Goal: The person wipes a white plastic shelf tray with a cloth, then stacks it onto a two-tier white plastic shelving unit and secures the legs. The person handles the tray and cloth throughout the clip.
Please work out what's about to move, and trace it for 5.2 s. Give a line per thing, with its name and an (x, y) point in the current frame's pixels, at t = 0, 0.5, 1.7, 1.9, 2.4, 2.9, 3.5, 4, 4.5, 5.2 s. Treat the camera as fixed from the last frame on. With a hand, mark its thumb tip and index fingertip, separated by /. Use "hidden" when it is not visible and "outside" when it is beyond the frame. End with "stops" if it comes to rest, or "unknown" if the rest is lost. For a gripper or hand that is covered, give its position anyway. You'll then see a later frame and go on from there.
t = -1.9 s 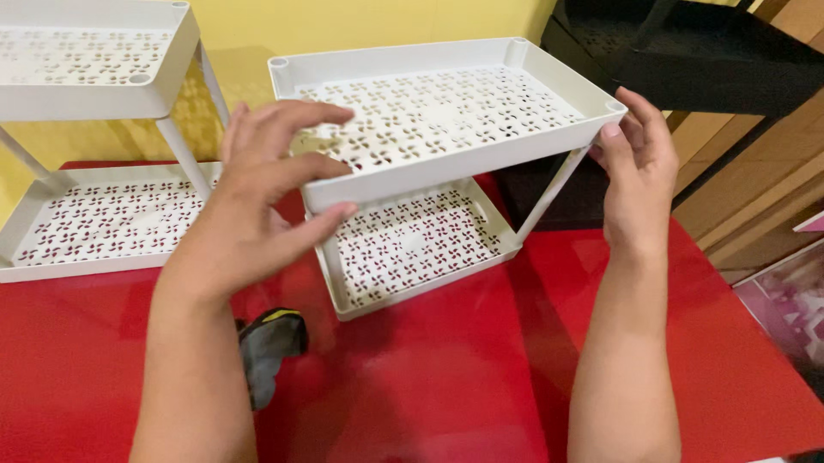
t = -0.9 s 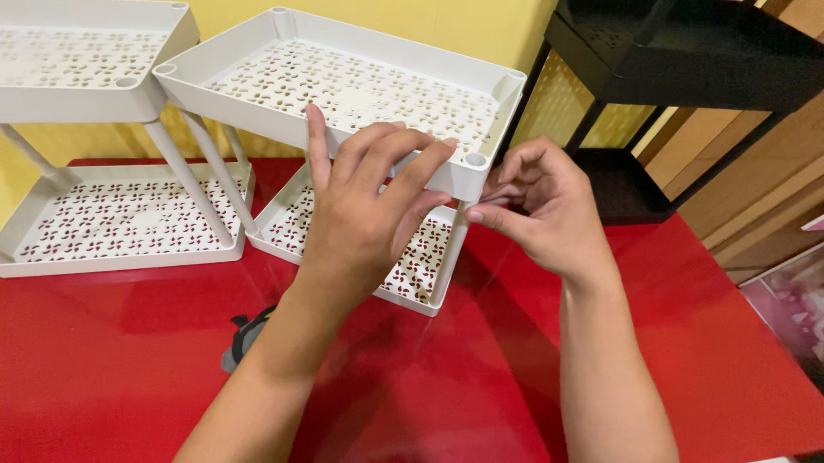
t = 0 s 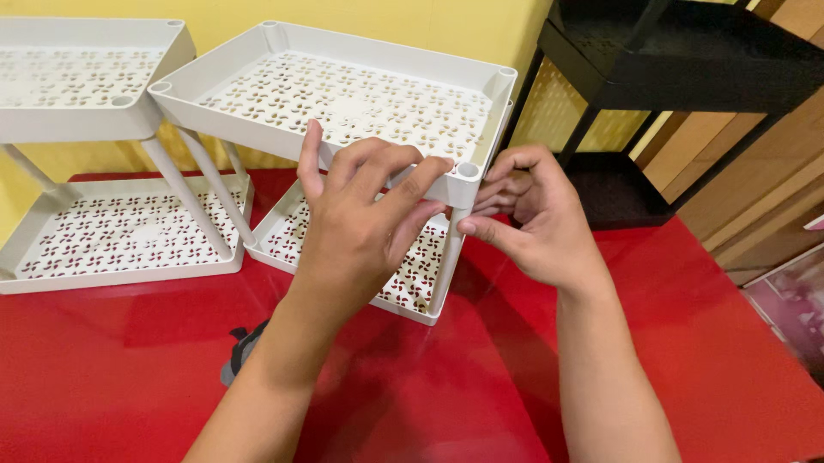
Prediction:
left hand: (440, 209)/(447, 164) (425, 201)/(445, 158) (440, 213)/(469, 167) (437, 215)/(469, 171) (413, 202)/(419, 132) (410, 203)/(420, 136) (409, 200)/(418, 142) (403, 201)/(411, 145) (404, 203)/(411, 147) (478, 228)/(448, 163)
right hand: (464, 222)/(494, 176) (460, 227)/(469, 155) (455, 224)/(465, 137) (456, 226)/(467, 137) (462, 230)/(471, 157) (475, 217)/(470, 159) (472, 213)/(469, 119) (493, 225)/(512, 143) (456, 244)/(450, 174) (510, 173)/(509, 106)

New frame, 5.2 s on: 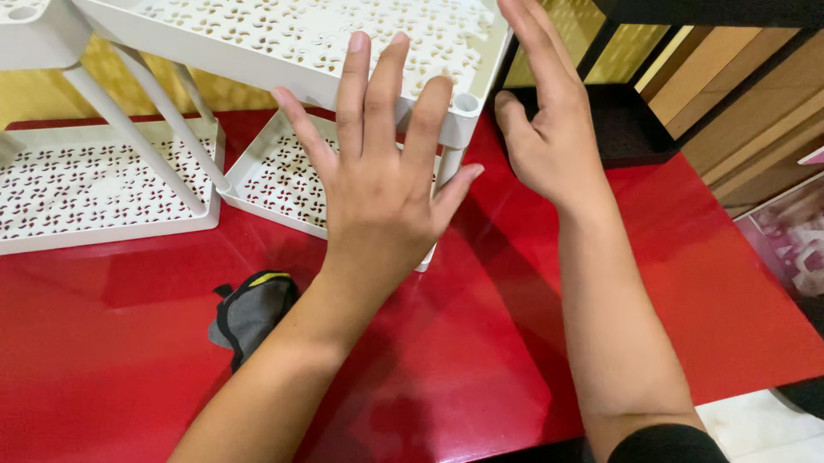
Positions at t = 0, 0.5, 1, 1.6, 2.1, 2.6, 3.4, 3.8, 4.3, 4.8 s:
white two-tier plastic shelf: (315, 84) (358, 89) (354, 101) (316, 105) (320, 106) (316, 104) (315, 103) (324, 101) (326, 108) (338, 109)
left hand: (477, 167)/(442, 85) (403, 165)/(388, 93) (298, 177)/(277, 75) (408, 165)/(406, 71) (421, 155)/(434, 69) (408, 141)/(423, 82) (406, 145)/(424, 86) (358, 102)/(350, 71) (237, 57)/(255, 46) (235, 66)/(259, 52)
right hand: (512, 102)/(515, 11) (513, 69)/outside (487, 108)/(511, 18) (431, 157)/(450, 55) (426, 152)/(449, 59) (429, 145)/(442, 58) (429, 152)/(445, 61) (493, 119)/(465, 68) (435, 80)/(408, 26) unknown

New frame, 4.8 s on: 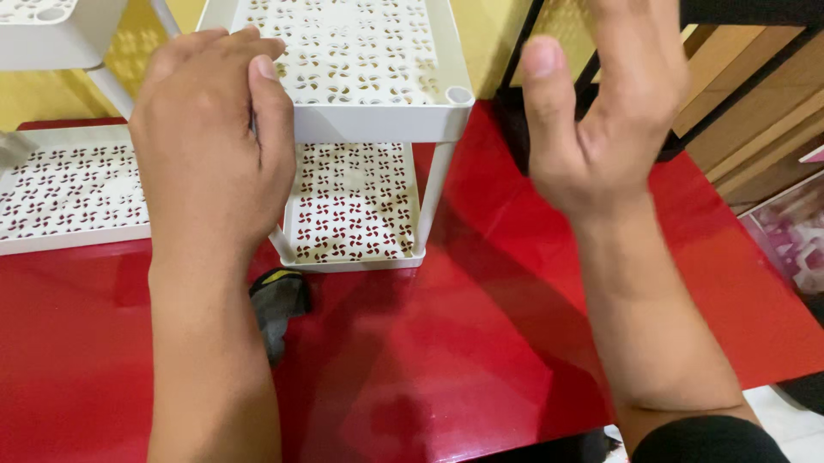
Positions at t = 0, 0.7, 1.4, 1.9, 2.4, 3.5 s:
white two-tier plastic shelf: (345, 113) (340, 113) (404, 95) (397, 106) (384, 104) (395, 129)
white two-tier plastic shelf: (62, 80) (62, 80) (62, 80) outside outside outside
left hand: (248, 73)/(271, 59) (249, 70)/(269, 56) (89, 55)/(20, 40) (106, 80)/outside (96, 62)/outside (223, 237)/(223, 178)

